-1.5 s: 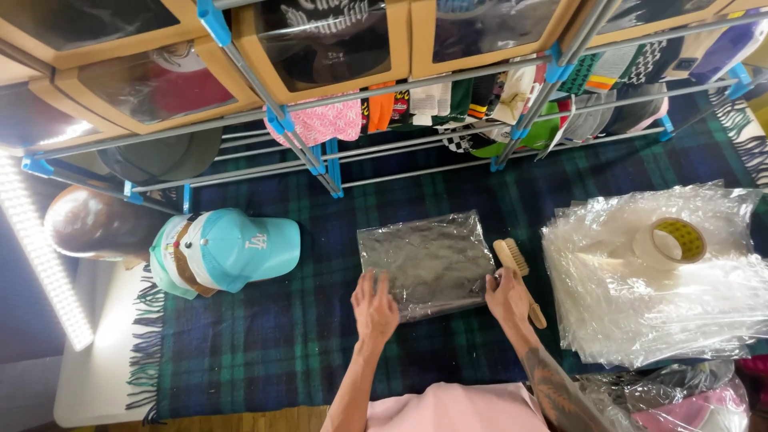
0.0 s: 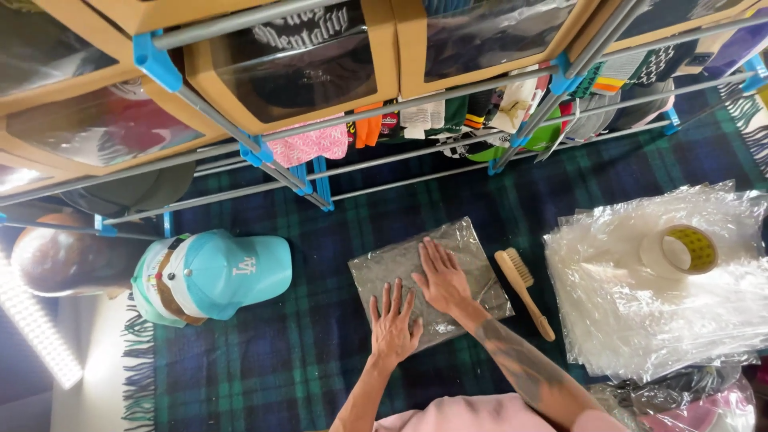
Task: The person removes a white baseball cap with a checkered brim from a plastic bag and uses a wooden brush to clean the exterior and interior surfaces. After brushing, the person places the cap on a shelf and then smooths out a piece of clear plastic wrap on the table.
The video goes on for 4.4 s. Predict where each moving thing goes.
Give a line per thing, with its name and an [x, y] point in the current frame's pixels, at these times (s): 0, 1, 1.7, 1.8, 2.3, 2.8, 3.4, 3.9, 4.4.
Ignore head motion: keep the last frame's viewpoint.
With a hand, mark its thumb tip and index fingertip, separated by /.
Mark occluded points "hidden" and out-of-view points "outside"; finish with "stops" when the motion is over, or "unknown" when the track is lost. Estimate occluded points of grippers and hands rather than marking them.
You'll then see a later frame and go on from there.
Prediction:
clear plastic bag: [430, 286] [430, 296] [433, 294] [433, 302] [430, 306] [436, 294] [439, 300] [431, 301] [434, 294]
left hand: [419, 316]/[411, 286] [430, 325]/[417, 294] [415, 350]/[395, 323] [408, 350]/[388, 323] [411, 339]/[394, 316] [484, 294]/[493, 267] [415, 341]/[398, 315] [415, 372]/[391, 346] [417, 307]/[405, 279]
right hand: [414, 275]/[422, 245] [427, 318]/[431, 291] [369, 341]/[361, 315] [360, 343]/[349, 320] [389, 266]/[390, 237] [483, 340]/[499, 316] [415, 343]/[409, 313] [350, 288]/[342, 263] [441, 303]/[451, 274]

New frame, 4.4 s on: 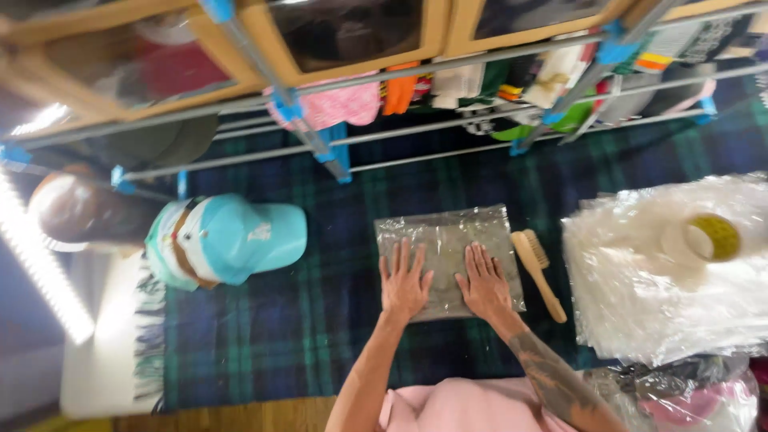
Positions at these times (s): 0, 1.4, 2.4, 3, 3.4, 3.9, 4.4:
clear plastic bag: [448, 263] [442, 271] [665, 162] [675, 150] [735, 203] [663, 245] [663, 245]
roll of masking tape: [704, 239] [704, 239] [704, 239] [762, 243] outside outside outside
left hand: [431, 274]/[421, 246] [400, 283]/[383, 283] [640, 190]/[642, 177] [685, 153]/[686, 135] [695, 215]/[690, 213] [666, 242]/[662, 200] outside
right hand: [454, 273]/[466, 245] [487, 280]/[520, 260] [757, 256]/[749, 234] [738, 265]/[734, 252] outside [714, 253]/[727, 246] outside

